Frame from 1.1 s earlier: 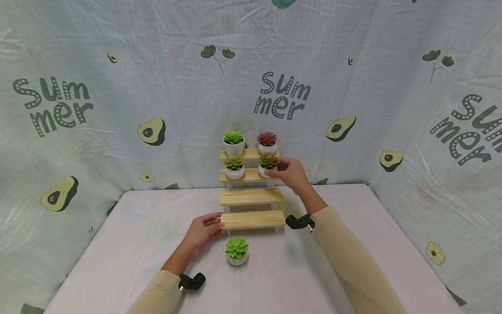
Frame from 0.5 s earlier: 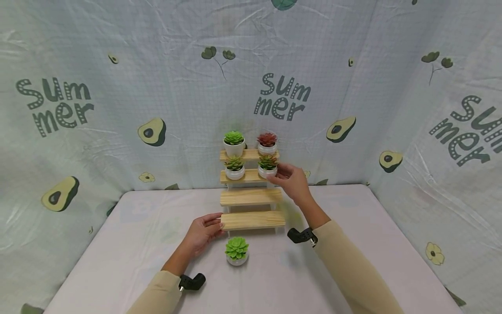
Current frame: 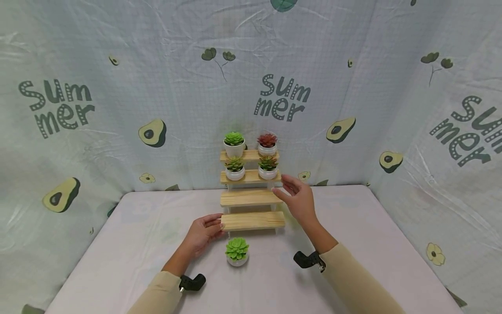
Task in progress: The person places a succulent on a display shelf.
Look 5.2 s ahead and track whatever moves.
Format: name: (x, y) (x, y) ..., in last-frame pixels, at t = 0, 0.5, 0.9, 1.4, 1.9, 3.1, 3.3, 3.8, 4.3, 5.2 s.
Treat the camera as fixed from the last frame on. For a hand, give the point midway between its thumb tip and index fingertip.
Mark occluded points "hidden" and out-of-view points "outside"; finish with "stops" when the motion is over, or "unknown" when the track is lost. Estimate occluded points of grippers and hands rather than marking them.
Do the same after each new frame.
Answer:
bright green succulent in a round white pot: (238, 251) (238, 251) (238, 251) (238, 251) (238, 251) (237, 252) (237, 251) (237, 251) (240, 238) (236, 203)
right hand: (275, 183) (260, 220) (248, 241) (239, 251) (234, 249) (231, 253) (231, 253) (231, 252) (233, 238) (232, 204)

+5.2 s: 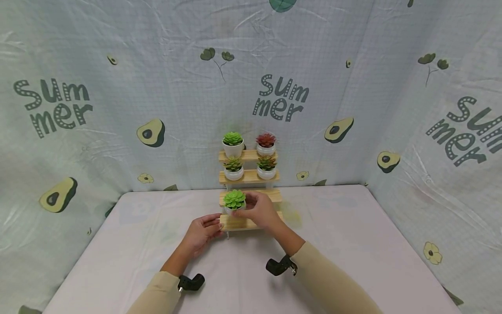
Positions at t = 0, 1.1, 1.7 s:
bright green succulent in a round white pot: (235, 203) (235, 192) (235, 192)
right hand: (231, 204) (231, 194) (231, 194)

